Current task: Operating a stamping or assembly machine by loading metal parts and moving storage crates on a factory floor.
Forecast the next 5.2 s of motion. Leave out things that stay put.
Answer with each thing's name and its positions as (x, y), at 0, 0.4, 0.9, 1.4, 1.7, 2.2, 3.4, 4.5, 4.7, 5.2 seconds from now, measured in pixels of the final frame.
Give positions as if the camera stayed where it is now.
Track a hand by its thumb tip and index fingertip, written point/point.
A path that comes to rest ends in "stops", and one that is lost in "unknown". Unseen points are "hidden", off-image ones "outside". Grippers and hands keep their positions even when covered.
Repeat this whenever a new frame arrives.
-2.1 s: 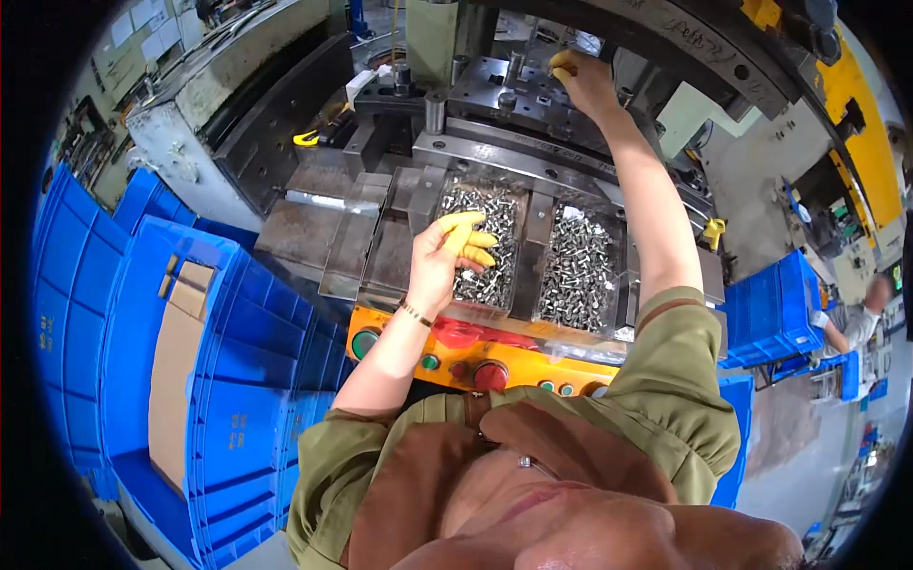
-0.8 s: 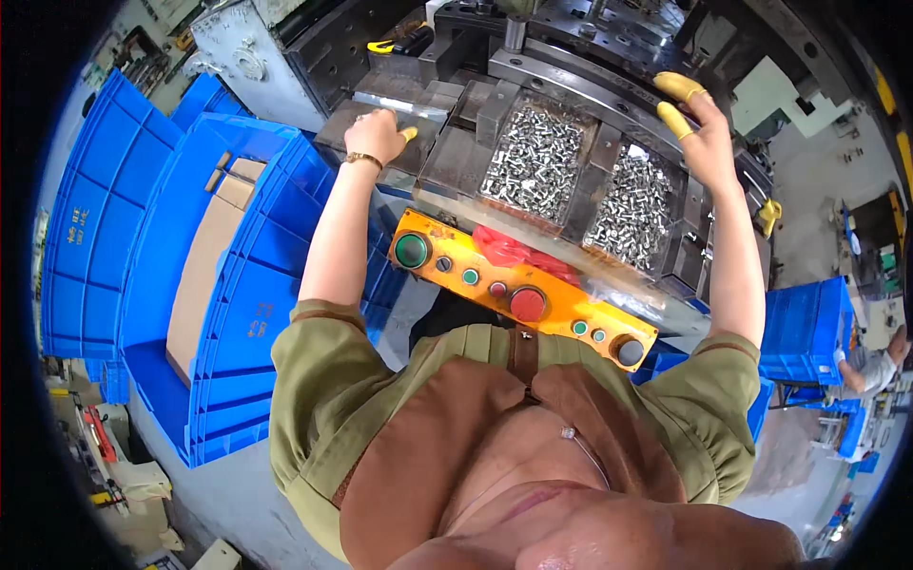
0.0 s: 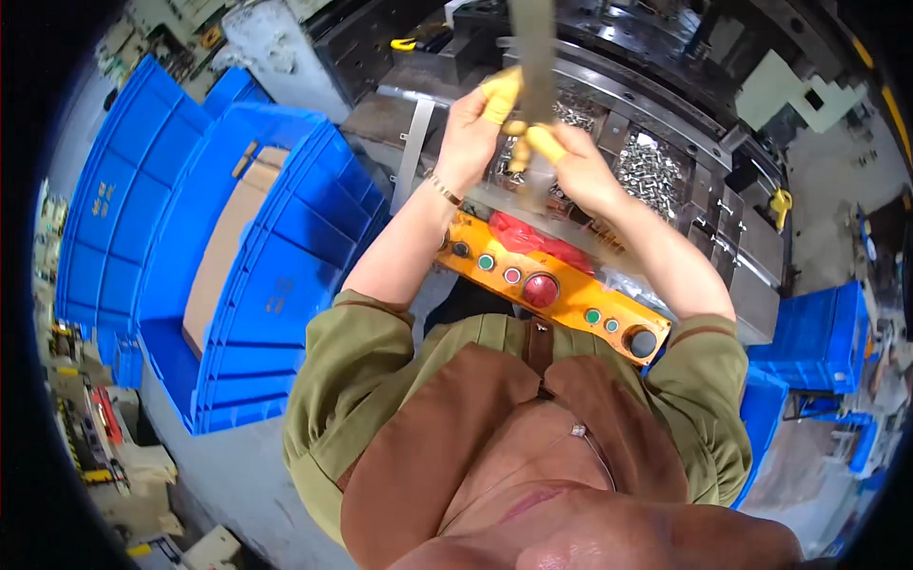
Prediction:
long metal bracket strip: (535, 78) (675, 116) (693, 160) (709, 197) (706, 207) (678, 169) (651, 38) stops
second metal bracket strip: (414, 150) (384, 131) (348, 110) (316, 92) (401, 52) (432, 97) hidden hidden hidden hidden
left hand: (486, 97)/(491, 82) (413, 124)/(411, 108) (385, 114)/(379, 98) (282, 35)/(274, 28) (395, 40)/(397, 23) (453, 113)/(459, 86) (596, 15)/outside (609, 21)/(599, 21) (603, 22)/(598, 20) (547, 37)/(546, 7)
right hand: (533, 135)/(516, 126) (651, 156)/(635, 145) (676, 199)/(662, 184) (685, 238)/(674, 219) (681, 245)/(672, 228) (687, 221)/(674, 216) (701, 70)/(707, 52) (699, 71)/(703, 70) (697, 73)/(700, 72) (734, 123)/(742, 104)

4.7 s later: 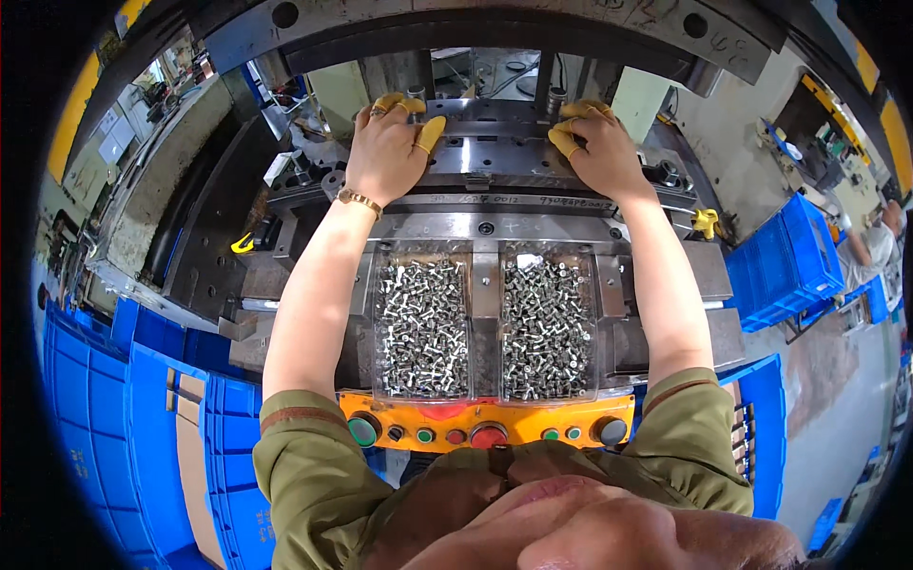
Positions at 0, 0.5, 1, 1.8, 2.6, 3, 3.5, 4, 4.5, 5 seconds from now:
long metal bracket strip: (492, 113) (487, 111) (487, 111) (487, 111) (483, 111) (447, 81) (554, 260) (658, 295) (606, 323) (577, 300)
left hand: (424, 132)/(420, 127) (354, 220)/(337, 175) (359, 413)/(344, 403) (353, 405)/(342, 397) (405, 130)/(386, 139) (378, 115)/(363, 93) (522, 246)/(505, 181) (460, 315)/(467, 293) (403, 312)/(407, 294) (387, 300)/(386, 289)
right hand: (559, 135)/(562, 129) (627, 199)/(630, 168) (624, 406)/(642, 388) (611, 409)/(628, 391) (562, 127)/(581, 132) (576, 101)/(586, 107) (672, 334)/(673, 335) (702, 355)/(708, 354) (694, 377)/(701, 367) (649, 375)/(658, 367)

